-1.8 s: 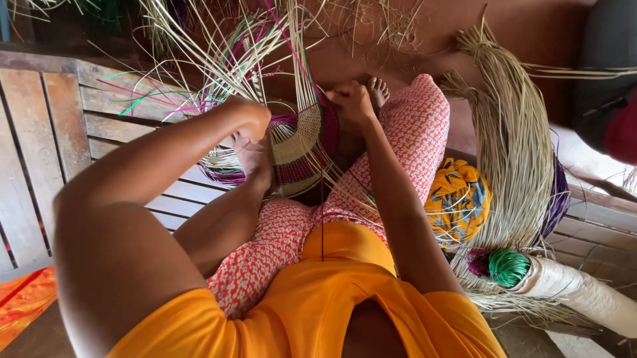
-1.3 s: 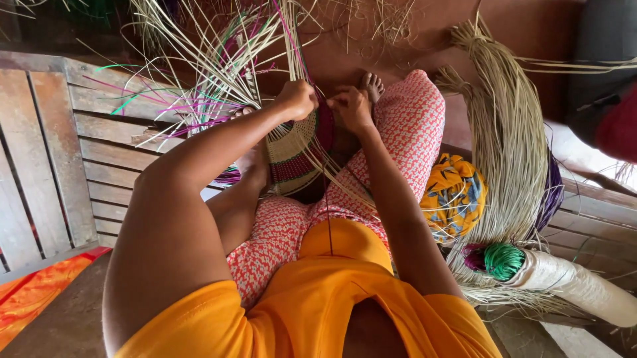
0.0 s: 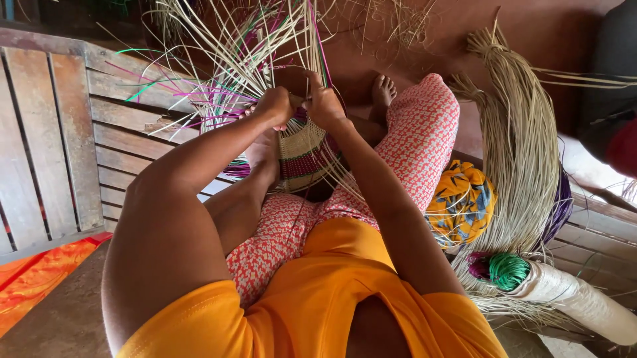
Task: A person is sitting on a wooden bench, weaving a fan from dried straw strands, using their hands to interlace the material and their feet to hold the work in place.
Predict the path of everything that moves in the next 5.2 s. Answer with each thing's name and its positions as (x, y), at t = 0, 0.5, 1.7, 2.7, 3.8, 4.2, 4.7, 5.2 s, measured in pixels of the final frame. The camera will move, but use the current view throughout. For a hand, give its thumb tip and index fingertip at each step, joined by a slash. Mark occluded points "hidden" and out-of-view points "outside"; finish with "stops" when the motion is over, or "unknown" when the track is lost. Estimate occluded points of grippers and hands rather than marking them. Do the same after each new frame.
left hand: (292, 114)/(286, 118) (230, 123)/(224, 125) (307, 109)/(306, 110) (321, 108)/(323, 100) (300, 122)/(307, 93) (307, 96)/(306, 93) (316, 89)/(314, 86) (313, 113)/(308, 98)
right hand: (302, 105)/(302, 73) (300, 104)/(298, 72) (308, 105)/(324, 96) (313, 97)/(332, 102) (312, 92)/(330, 93) (311, 114)/(326, 105) (313, 103)/(325, 92) (314, 94)/(327, 75)

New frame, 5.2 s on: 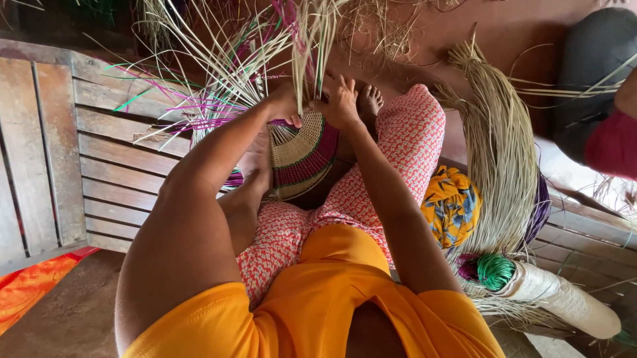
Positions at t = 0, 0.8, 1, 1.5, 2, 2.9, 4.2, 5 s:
left hand: (305, 123)/(299, 108) (308, 128)/(304, 109) (316, 105)/(313, 107) (318, 111)/(310, 105) (305, 119)/(302, 110) (311, 102)/(309, 106) (319, 99)/(315, 99) (312, 105)/(313, 101)
right hand: (305, 104)/(317, 86) (313, 112)/(321, 101) (312, 98)/(316, 82) (309, 96)/(318, 81) (317, 99)/(327, 85) (309, 117)/(323, 99) (314, 114)/(324, 100) (328, 103)/(332, 94)

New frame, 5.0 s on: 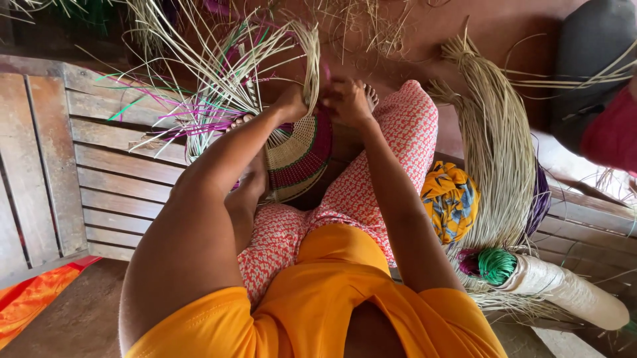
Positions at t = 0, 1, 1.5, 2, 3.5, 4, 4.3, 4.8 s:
left hand: (308, 108)/(308, 103) (308, 105)/(303, 105) (312, 110)/(307, 109) (291, 81)/(292, 83) (304, 24)/outside (349, 195)/(362, 163) (356, 221)/(364, 218) (407, 329)/(439, 344)
right hand: (323, 105)/(327, 95) (315, 103)/(320, 96) (316, 92)/(317, 84) (294, 124)/(315, 104) (445, 309)/(450, 300) (464, 165)/(503, 125) (327, 89)/(332, 83) (342, 104)/(335, 109)

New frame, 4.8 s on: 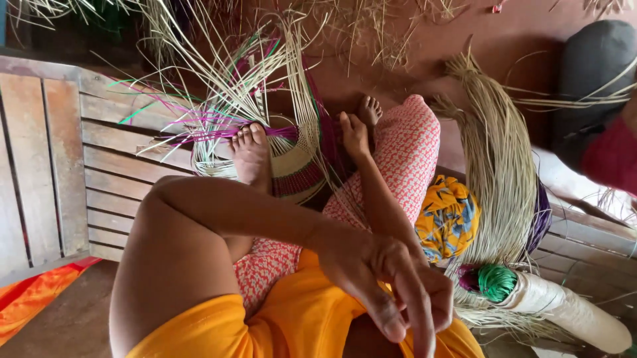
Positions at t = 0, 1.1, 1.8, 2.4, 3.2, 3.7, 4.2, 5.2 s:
left hand: (394, 336)/(425, 352) (293, 119)/(280, 114) (304, 118)/(292, 103) (312, 116)/(300, 110) unknown
right hand: (343, 113)/(336, 117) (328, 121)/(326, 118) (326, 119)/(325, 118) (326, 119)/(325, 118) (329, 117)/(327, 114) (337, 100)/(335, 107) (323, 108)/(330, 109) (325, 107)/(326, 108)

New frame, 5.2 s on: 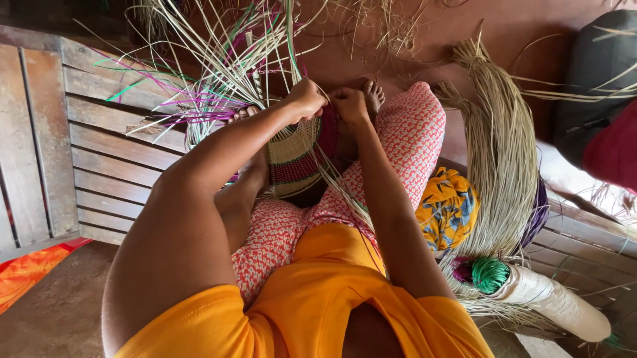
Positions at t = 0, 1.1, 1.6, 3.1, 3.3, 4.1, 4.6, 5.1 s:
left hand: (324, 101)/(325, 101) (321, 98)/(326, 100) (325, 102)/(322, 106) (382, 55)/(383, 56) (339, 83)/(341, 93) (268, 139)/(261, 135) (321, 116)/(316, 117) (279, 125)/(280, 130)
right hand: (329, 93)/(330, 95) (329, 89)/(331, 92) (329, 89)/(329, 93) (327, 89)/(328, 89) (333, 91)/(333, 92) (324, 92)/(329, 91) (328, 105)/(330, 99) (326, 106)/(326, 93)

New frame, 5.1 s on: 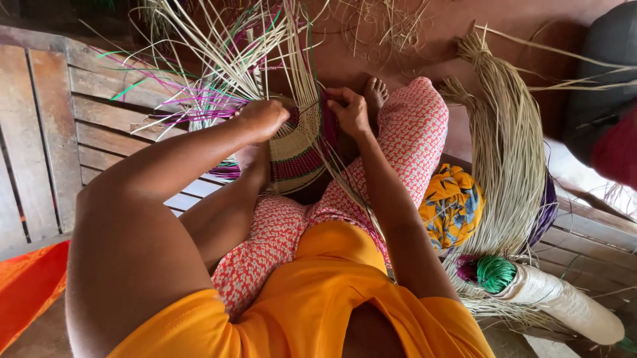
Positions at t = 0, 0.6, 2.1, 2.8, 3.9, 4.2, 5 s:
left hand: (282, 122)/(282, 126) (286, 103)/(283, 98) (285, 115)/(285, 119) (230, 120)/(227, 125) (313, 36)/(305, 31) (266, 37)/(279, 12) (283, 79)/(276, 73)
right hand: (328, 102)/(328, 89) (329, 98)/(324, 88) (317, 72)/(323, 60) (334, 103)/(331, 91) (323, 108)/(332, 86) (327, 108)/(314, 86) (292, 101)/(324, 99)

